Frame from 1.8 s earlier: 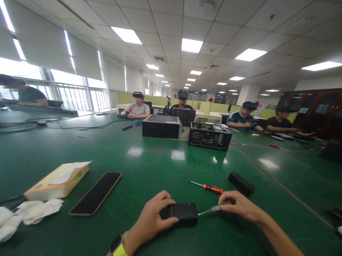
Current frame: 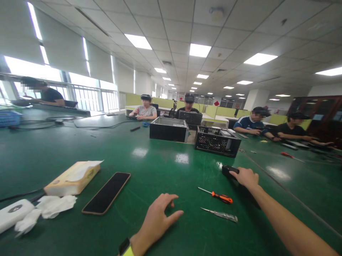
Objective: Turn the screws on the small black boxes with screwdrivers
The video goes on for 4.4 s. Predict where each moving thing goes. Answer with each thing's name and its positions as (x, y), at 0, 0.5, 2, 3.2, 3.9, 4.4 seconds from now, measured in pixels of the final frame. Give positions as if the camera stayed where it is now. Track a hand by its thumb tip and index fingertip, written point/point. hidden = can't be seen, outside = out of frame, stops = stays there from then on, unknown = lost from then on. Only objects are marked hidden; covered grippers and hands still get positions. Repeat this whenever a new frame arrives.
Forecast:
small black box: (253, 198) (250, 193) (194, 226) (196, 225) stops
orange and black screwdriver: (215, 195) (215, 195) (225, 208) (217, 197) (218, 201) (217, 198)
left hand: (180, 212)/(178, 200) (181, 216)/(180, 204) (189, 234)/(188, 219) stops
right hand: (231, 170)/(237, 173) (240, 184)/(244, 181) (231, 204)/(230, 207) (218, 190)/(221, 189) (216, 194)/(214, 183) (218, 192)/(213, 183)

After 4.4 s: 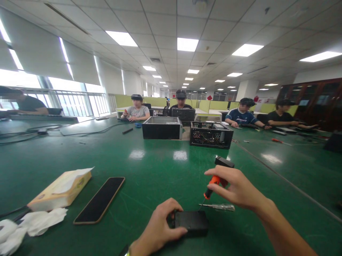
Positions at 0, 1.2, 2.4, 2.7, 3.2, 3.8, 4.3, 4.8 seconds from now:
orange and black screwdriver: (209, 192) (207, 193) (211, 196) (211, 196) (212, 193) (204, 203) (203, 206) (203, 208)
right hand: (210, 185)/(206, 178) (213, 188)/(204, 178) (210, 197)/(216, 193) (212, 194)/(222, 193) (214, 187)/(223, 190) (204, 194)/(216, 197) (208, 203)/(207, 199) (210, 209)/(207, 202)

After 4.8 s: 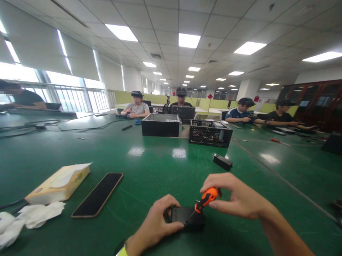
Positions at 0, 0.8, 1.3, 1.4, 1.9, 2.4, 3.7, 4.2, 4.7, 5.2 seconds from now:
orange and black screwdriver: (200, 205) (203, 204) (203, 205) (202, 202) (202, 203) (201, 204) (206, 192) (211, 188) (209, 191) (209, 191)
clear-handled thin screwdriver: (216, 204) (216, 204) (216, 204) (216, 204) (216, 204) (216, 204) (216, 204) (216, 204) (215, 202) (215, 221)
right hand: (207, 206)/(203, 199) (209, 200)/(211, 197) (207, 196)/(221, 197) (209, 197)/(214, 196) (210, 201)/(206, 195) (210, 200)/(206, 194) (212, 185)/(214, 184) (220, 196)/(218, 191) (221, 206)/(224, 208) (226, 225)/(228, 222)

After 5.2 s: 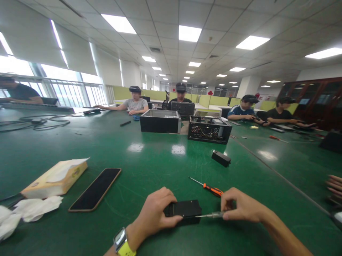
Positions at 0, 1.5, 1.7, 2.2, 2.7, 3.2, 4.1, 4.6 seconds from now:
small black box: (221, 158) (221, 158) (221, 158) (221, 158) (221, 158) (221, 158) (221, 158) (214, 158)
small black box: (185, 212) (184, 211) (184, 208) (181, 209) (183, 213) (236, 173) (250, 181) (251, 179)
clear-handled thin screwdriver: (212, 215) (207, 211) (203, 210) (207, 200) stops
left hand: (180, 217)/(177, 206) (180, 220)/(179, 206) (179, 217)/(178, 204) (178, 218)/(178, 205) (179, 222)/(180, 207) (172, 200)/(169, 191) (173, 200)/(172, 195) (172, 200)/(172, 194)
right hand: (222, 219)/(224, 216) (210, 217)/(209, 217) (206, 213)/(205, 216) (212, 205)/(212, 207) (187, 233)/(184, 200) (237, 175)/(238, 171) (243, 169)/(248, 166) (215, 161)/(216, 158)

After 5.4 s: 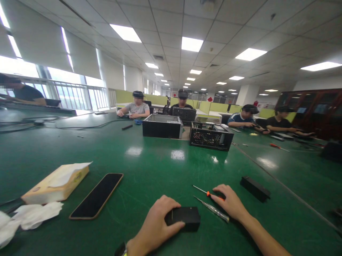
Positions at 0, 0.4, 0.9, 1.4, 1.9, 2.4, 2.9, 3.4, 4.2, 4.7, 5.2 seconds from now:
orange and black screwdriver: (210, 195) (215, 187) (215, 202) (216, 201) (206, 193) (210, 196) (207, 192) (208, 198) (203, 199) (201, 203) (201, 203)
right hand: (212, 195)/(212, 193) (218, 190)/(215, 194) (218, 199)/(219, 203) (218, 199)/(221, 203) (208, 187)/(209, 186) (211, 187)/(209, 180) (212, 188)/(205, 178) (212, 190)/(207, 177) (208, 187)/(208, 188) (205, 192)/(206, 193) (206, 191)/(206, 193)

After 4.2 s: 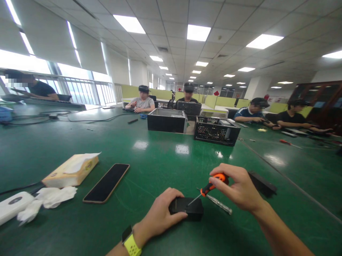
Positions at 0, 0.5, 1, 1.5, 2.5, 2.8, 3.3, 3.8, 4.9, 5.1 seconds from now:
orange and black screwdriver: (206, 190) (204, 193) (204, 193) (204, 193) (205, 200) (203, 199) (201, 193) (201, 194) (203, 197) (202, 199)
right hand: (211, 179)/(211, 180) (208, 183)/(209, 185) (209, 183)/(209, 185) (209, 184)/(210, 185) (209, 196)/(205, 182) (210, 197)/(205, 181) (211, 193)/(204, 180) (210, 193)/(203, 179) (209, 195)/(203, 180) (208, 200)/(204, 182)

